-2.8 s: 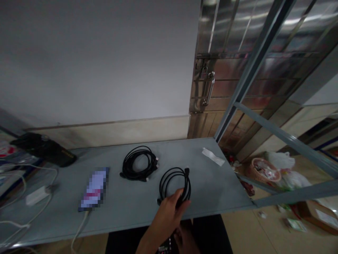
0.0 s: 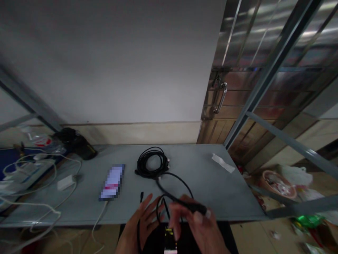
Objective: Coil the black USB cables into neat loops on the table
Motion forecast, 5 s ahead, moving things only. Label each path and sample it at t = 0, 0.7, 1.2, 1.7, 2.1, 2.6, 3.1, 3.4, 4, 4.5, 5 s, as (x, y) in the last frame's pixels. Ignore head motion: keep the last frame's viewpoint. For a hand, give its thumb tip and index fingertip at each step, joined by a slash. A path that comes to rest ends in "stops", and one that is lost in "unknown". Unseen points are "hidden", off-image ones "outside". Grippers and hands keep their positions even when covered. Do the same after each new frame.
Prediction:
black USB cable: (169, 201) (183, 180) (150, 188) (155, 205) (145, 174) (148, 160) (150, 163) (156, 166) (178, 178) stops
black USB cable: (153, 163) (153, 163) (153, 163) (153, 163) hidden hidden hidden (158, 168) (180, 180) stops
left hand: (143, 206)/(153, 196) (65, 222)/(80, 201) (129, 215)/(140, 202) (144, 197)/(152, 188) (141, 178)/(150, 173) (155, 168)/(156, 165) (160, 178)/(155, 170) (166, 182)/(161, 176) (184, 197)/(184, 183) (155, 189)/(153, 180) (158, 192)/(157, 181)
right hand: (198, 220)/(172, 212) (323, 152)/(291, 139) (195, 207)/(142, 199) (172, 229)/(161, 232) (169, 245)/(168, 247) (173, 246)/(173, 229) (175, 252)/(178, 236) (171, 242)/(176, 235) (170, 236)/(175, 228) (175, 232)/(178, 237) (186, 233)/(183, 232)

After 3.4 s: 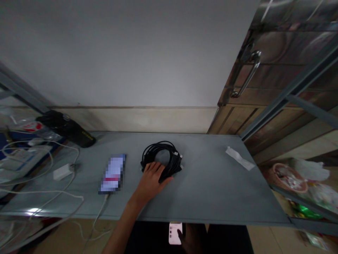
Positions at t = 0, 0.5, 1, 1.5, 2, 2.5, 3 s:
black USB cable: (161, 158) (187, 174) (187, 176) (187, 176) (191, 176) (197, 174) (199, 172)
black USB cable: (163, 160) (189, 177) (188, 179) (188, 179) (191, 177) (197, 176) (199, 173)
left hand: (172, 177)/(167, 170) (195, 199)/(195, 183) (160, 187)/(158, 175) (163, 189)/(163, 177) (163, 189)/(162, 178) (164, 188)/(162, 179) (161, 187)/(160, 179)
right hand: (176, 229)/(180, 221) (174, 224)/(179, 215) (180, 225)/(183, 226) (197, 237)/(192, 234) (187, 197)/(194, 189) (194, 194)/(201, 186) (195, 191)/(203, 182)

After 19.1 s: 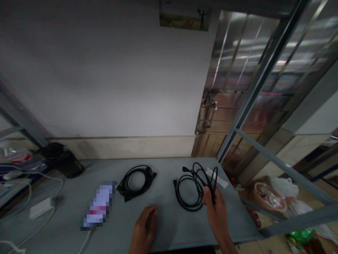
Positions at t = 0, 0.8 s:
black USB cable: (204, 180) (208, 186)
right hand: (206, 189)/(204, 193) (220, 186)/(211, 186)

